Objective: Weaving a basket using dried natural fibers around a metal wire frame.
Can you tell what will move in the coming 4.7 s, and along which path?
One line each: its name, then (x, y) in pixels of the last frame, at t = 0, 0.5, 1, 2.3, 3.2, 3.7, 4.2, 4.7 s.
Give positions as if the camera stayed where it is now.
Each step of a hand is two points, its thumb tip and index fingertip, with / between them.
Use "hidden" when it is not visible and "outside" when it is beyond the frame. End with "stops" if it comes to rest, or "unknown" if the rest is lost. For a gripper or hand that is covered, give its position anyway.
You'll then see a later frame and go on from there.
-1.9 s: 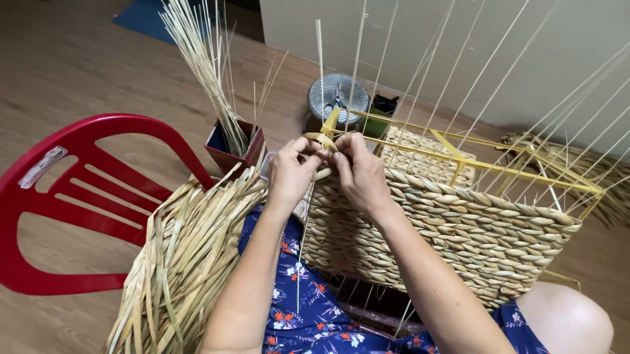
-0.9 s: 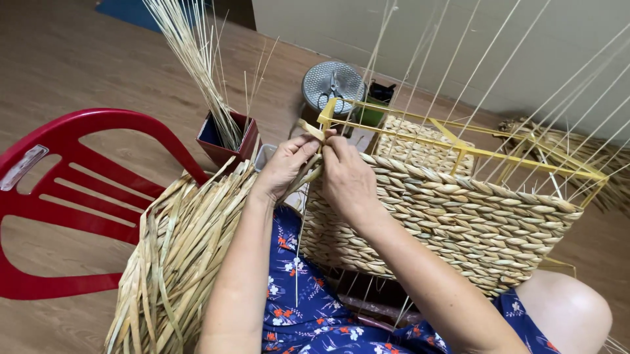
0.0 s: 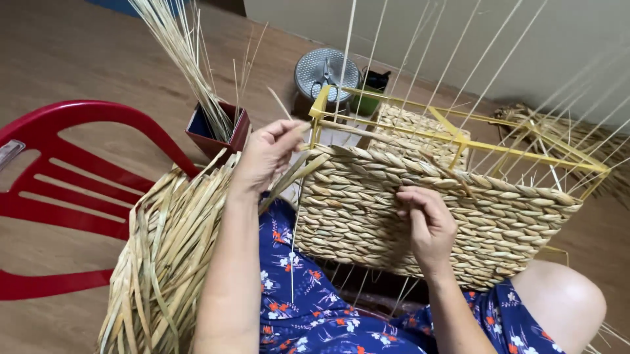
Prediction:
dried fiber weaving strands: (330, 126) (266, 134) (286, 173) (267, 159) (269, 148) (299, 136) (300, 133) (294, 144)
left hand: (289, 125)/(301, 119) (230, 105)/(236, 110) (295, 214)/(298, 215) (315, 163)/(310, 154) (318, 141)/(324, 130) (329, 153)/(332, 146) (317, 147)/(332, 143) (316, 148)/(326, 161)
right hand: (414, 204)/(403, 195) (410, 200)/(399, 195) (336, 154)/(324, 139) (304, 137)/(299, 128) (300, 142)/(298, 130) (344, 149)/(336, 136) (356, 155)/(326, 130) (324, 155)/(327, 138)

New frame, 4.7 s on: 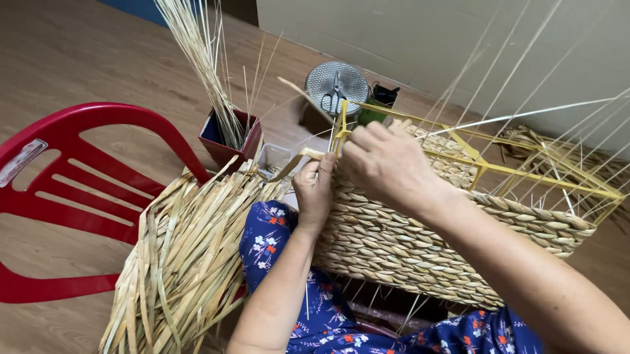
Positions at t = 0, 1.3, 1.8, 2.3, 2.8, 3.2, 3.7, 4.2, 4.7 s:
partly woven basket on yellow wire frame: (459, 209) (442, 220) (459, 216) (455, 219) (458, 211) (454, 210) (451, 203) (447, 204) (455, 206)
dried fiber weaving strands: (313, 152) (349, 200) (342, 171) (389, 190) (376, 177) (357, 197) (360, 206) (354, 188) (382, 156)
left hand: (330, 157)/(338, 170) (321, 158)/(325, 156) (332, 165)/(341, 148) (342, 165)/(347, 153) (340, 161)/(344, 154) (348, 155)/(346, 150) (341, 148)/(344, 152) (339, 149)/(338, 156) (345, 165)/(346, 156)
right hand: (342, 165)/(346, 148) (368, 269)/(367, 256) (390, 237)/(392, 217) (396, 170)/(385, 169) (356, 151)/(355, 138) (388, 192)/(378, 189) (395, 189)/(403, 184) (360, 214)/(366, 206) (381, 191)/(379, 183)

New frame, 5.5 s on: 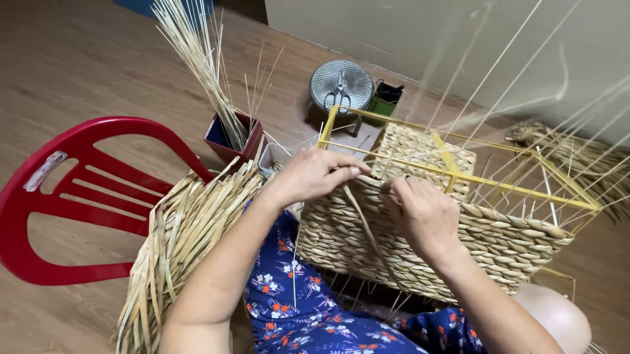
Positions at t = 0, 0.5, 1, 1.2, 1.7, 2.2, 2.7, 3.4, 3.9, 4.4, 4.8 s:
dried fiber weaving strands: (359, 197) (354, 204) (391, 180) (393, 195) (379, 204) (373, 204) (399, 189) (393, 210) (390, 207) (391, 205) (415, 184)
left hand: (358, 174)/(365, 167) (347, 175)/(352, 164) (354, 181)/(355, 173) (353, 174)/(356, 169) (368, 178)/(373, 172) (348, 173)/(351, 163) (382, 191)/(377, 181) (384, 181)/(385, 173) (379, 176)/(386, 173) (378, 191)/(391, 166) (388, 187)/(388, 180)
right hand: (385, 196)/(391, 192) (361, 238)/(366, 225) (391, 202)/(389, 200) (383, 171)/(383, 168) (408, 204)/(419, 186) (398, 218)/(416, 203) (412, 197)/(415, 186) (388, 212)/(390, 196) (408, 206)/(416, 201) (402, 230)/(408, 224) (403, 195)/(413, 172)

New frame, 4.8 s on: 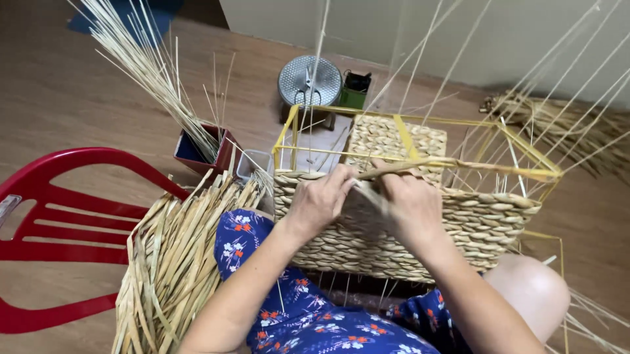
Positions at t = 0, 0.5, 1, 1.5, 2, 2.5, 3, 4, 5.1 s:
dried fiber weaving strands: (379, 175) (373, 197) (376, 200) (380, 197) (389, 178) (391, 206) (391, 198) (400, 209) (389, 206)
long dried fiber strand: hidden hidden hidden hidden hidden hidden hidden (194, 196) (423, 189)
left hand: (353, 183)/(351, 175) (358, 180)/(357, 177) (348, 174)/(354, 163) (369, 189)/(370, 173) (365, 183)/(365, 173) (376, 182)/(379, 175) (373, 187)/(375, 164) (187, 229)/(192, 229) (369, 183)/(370, 167)
right hand: (370, 187)/(376, 164) (400, 194)/(390, 178) (413, 198)/(423, 192) (387, 206)/(396, 200) (384, 184)/(383, 174) (390, 194)/(403, 175) (397, 193)/(403, 188) (469, 235)/(465, 229) (583, 298)/(580, 268)

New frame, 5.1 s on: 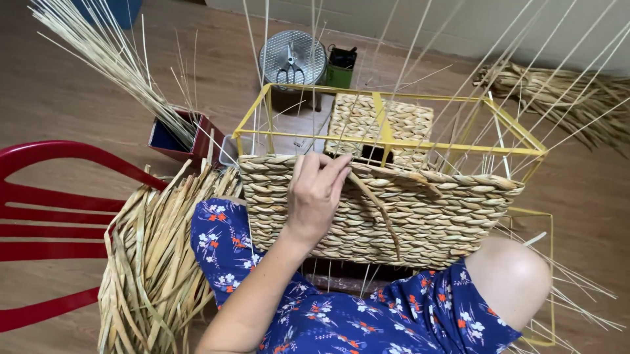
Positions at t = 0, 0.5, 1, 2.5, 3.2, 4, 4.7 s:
dried fiber weaving strands: (374, 192) (363, 174) (355, 172) (385, 180) (398, 177) (381, 181) (391, 193)
long dried fiber strand: (404, 174) (454, 198) (454, 202) (402, 175) (407, 174) (503, 154) (270, 140)
left hand: (347, 170)/(347, 153) (338, 179)/(341, 169) (347, 169)/(348, 160) (366, 162)/(371, 156) (371, 167)/(373, 154) (375, 162)/(374, 157) (370, 162)/(366, 158)
right hand: (567, 285)/(565, 254) (365, 175)/(368, 163) (358, 175)/(367, 167) (409, 178)/(421, 175) (415, 174)/(422, 168) (394, 164)/(396, 162) (406, 173)/(407, 155)

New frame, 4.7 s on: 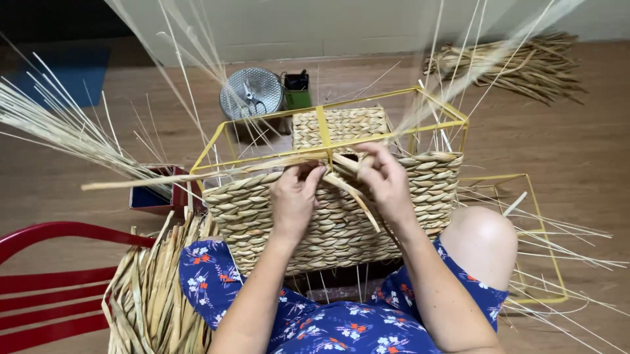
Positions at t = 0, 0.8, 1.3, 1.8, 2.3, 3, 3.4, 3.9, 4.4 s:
dried fiber weaving strands: (352, 192) (367, 195) (360, 188) (362, 197) (362, 197) (362, 197) (356, 200) (354, 199) (354, 171)
long dried fiber strand: (226, 172) (305, 174) (305, 174) (395, 172) (426, 161) (472, 180) (475, 183) (412, 177) (407, 173)
left hand: (322, 169)/(319, 166) (224, 212)/(211, 195) (223, 209)/(228, 210) (220, 206)/(225, 202) (219, 204)/(225, 208) (212, 204)/(208, 199) (316, 175)/(308, 164) (299, 187)/(304, 170) (335, 183)/(337, 172)
right hand: (357, 170)/(354, 153) (398, 162)/(392, 161) (375, 183)/(367, 180) (443, 179)/(430, 182) (474, 158)/(468, 162) (521, 168)/(508, 167) (525, 176)/(512, 176) (423, 211)/(417, 193) (358, 179)/(352, 169)

